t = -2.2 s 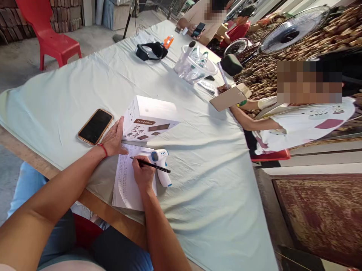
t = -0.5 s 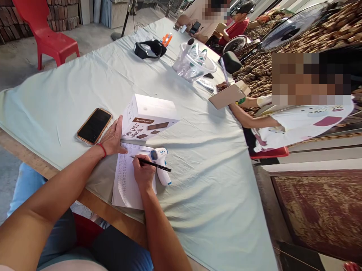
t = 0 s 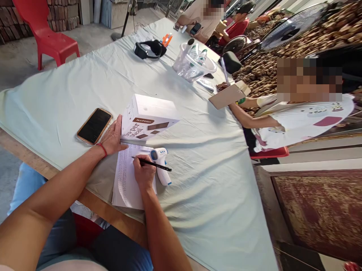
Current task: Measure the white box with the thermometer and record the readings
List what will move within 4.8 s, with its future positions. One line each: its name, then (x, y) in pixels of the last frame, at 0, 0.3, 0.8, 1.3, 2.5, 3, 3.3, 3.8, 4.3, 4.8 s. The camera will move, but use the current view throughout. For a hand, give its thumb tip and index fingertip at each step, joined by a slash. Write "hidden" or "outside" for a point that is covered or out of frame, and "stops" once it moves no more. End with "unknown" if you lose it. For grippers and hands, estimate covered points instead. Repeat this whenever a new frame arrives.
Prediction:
white and blue infrared thermometer: (161, 163) (161, 163) (158, 156) (164, 130) (166, 148) (164, 149) (168, 157) (164, 165) stops
black pen: (153, 164) (153, 172) (132, 173) (132, 173) (132, 173) (132, 173) (132, 173) (132, 173) (142, 169) (151, 164)
left hand: (128, 148)/(121, 114) (129, 139)/(120, 111) (130, 130)/(124, 123) (130, 133)/(126, 128) (126, 133)/(123, 116) unknown
right hand: (137, 158)/(135, 160) (143, 159)/(138, 154) (153, 159)/(157, 159) (163, 130)/(154, 136) (158, 150)/(158, 152) (158, 153)/(161, 150) (161, 160)/(164, 158) (135, 160)/(138, 155) unknown

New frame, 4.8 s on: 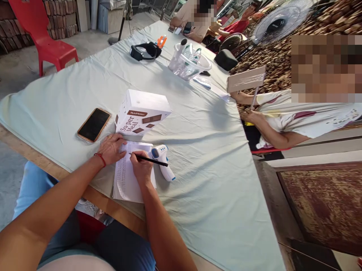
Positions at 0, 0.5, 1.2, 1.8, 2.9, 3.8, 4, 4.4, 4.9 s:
white and blue infrared thermometer: (163, 160) (163, 160) (163, 160) (163, 160) (163, 160) (163, 160) (160, 153) (149, 147) (145, 147)
black pen: (149, 160) (147, 159) (148, 159) (148, 160) (150, 160) (129, 168) stops
left hand: (125, 152)/(126, 145) (125, 153)/(126, 145) (125, 152)/(126, 145) (125, 152)/(126, 145) (125, 152)/(126, 145) (127, 127)/(117, 109) (132, 129)/(124, 110) (135, 126)/(124, 119) (137, 129)/(127, 122)
right hand: (133, 154)/(132, 156) (133, 154)/(131, 156) (133, 155)/(132, 156) (134, 155)/(132, 156) (135, 155)/(133, 157) (146, 157)/(142, 147) (155, 156)/(162, 152) (148, 148)/(141, 154) (142, 147)/(138, 149)

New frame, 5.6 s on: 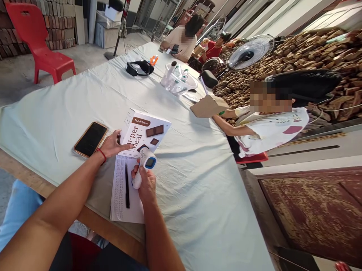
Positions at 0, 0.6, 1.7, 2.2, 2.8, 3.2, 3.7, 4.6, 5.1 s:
white Super Meal box: (144, 134) (140, 124) stops
white and blue infrared thermometer: (144, 165) (161, 166) (162, 174) stops
black pen: (127, 185) (127, 185) (153, 180) (148, 180) stops
left hand: (133, 147)/(125, 135) (125, 140)/(118, 122) (124, 168)/(130, 157) stops
right hand: (140, 165)/(135, 164) (156, 170)/(164, 166) (140, 171)/(134, 169) (134, 172)/(132, 174) stops

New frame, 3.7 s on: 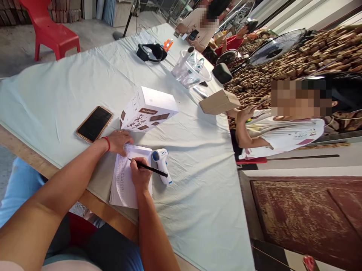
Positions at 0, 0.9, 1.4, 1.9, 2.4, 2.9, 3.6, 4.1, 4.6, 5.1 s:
white Super Meal box: (148, 110) (148, 110) (148, 110) (148, 110) (148, 110) (144, 108) (149, 116) (151, 119) (152, 119) (145, 111)
white and blue infrared thermometer: (162, 164) (162, 164) (162, 164) (162, 164) (162, 164) (159, 154) (171, 152) (157, 150) (159, 151) (164, 150)
black pen: (149, 167) (149, 167) (150, 167) (150, 168) (145, 170) (138, 164) stops
left hand: (124, 156)/(131, 145) (124, 156)/(132, 145) (124, 156)/(132, 145) (124, 156)/(131, 145) (127, 126)/(121, 115) (128, 130)/(124, 104) (134, 125)/(129, 118) (141, 131)/(135, 123) (142, 133)/(135, 124) (137, 128)/(127, 115)
right hand: (134, 161)/(133, 163) (135, 161)/(133, 163) (135, 161)/(134, 163) (136, 161)/(134, 163) (145, 163)/(140, 153) (153, 159)/(161, 156) (164, 154)/(154, 152) (151, 152)/(143, 158) (152, 152)/(143, 157) (150, 155)/(145, 155)

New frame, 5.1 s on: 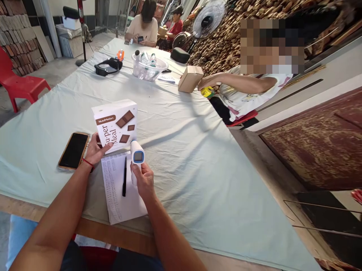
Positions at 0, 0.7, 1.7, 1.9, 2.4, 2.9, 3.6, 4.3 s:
white and blue infrared thermometer: (137, 158) (151, 160) (151, 166) stops
black pen: (124, 177) (124, 177) (142, 176) (146, 176) (143, 172) (142, 172) (137, 175) (136, 175)
left hand: (114, 144)/(104, 135) (108, 142)/(102, 139) (113, 150)/(109, 146) (114, 153)/(112, 145) (115, 156)/(113, 147) (115, 157)/(114, 146) stops
right hand: (132, 165)/(130, 165) (147, 163)/(157, 158) unknown

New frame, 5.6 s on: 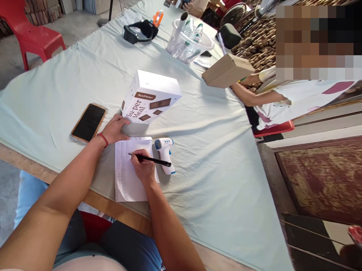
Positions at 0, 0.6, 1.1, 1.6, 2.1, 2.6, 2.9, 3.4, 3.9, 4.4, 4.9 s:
white Super Meal box: (150, 97) (150, 97) (150, 97) (150, 97) (150, 97) (142, 100) (147, 105) (155, 110) (155, 110) (153, 109) (137, 94)
white and blue infrared thermometer: (165, 154) (165, 154) (165, 154) (165, 154) (159, 144) (163, 141) (160, 141) (158, 140) (158, 141) (161, 141) (168, 141)
black pen: (151, 159) (153, 159) (156, 162) (135, 160) stops
left hand: (127, 139)/(130, 126) (127, 139)/(130, 125) (127, 136)/(128, 126) (118, 186)/(120, 155) (121, 125)/(108, 99) (135, 117)/(121, 95) (138, 112)/(129, 105) (146, 118)/(137, 110) (146, 123)/(137, 111) (143, 119)/(132, 108) (132, 109)/(118, 95)
right hand: (133, 156)/(132, 157) (136, 155)/(134, 156) (139, 153)/(136, 153) (147, 150)/(140, 140) (153, 151)/(161, 149) (158, 144)/(151, 150) (158, 145)/(149, 151) (154, 145)/(148, 150) (155, 144)/(148, 149) (158, 144)/(150, 150) (164, 143)/(155, 148)

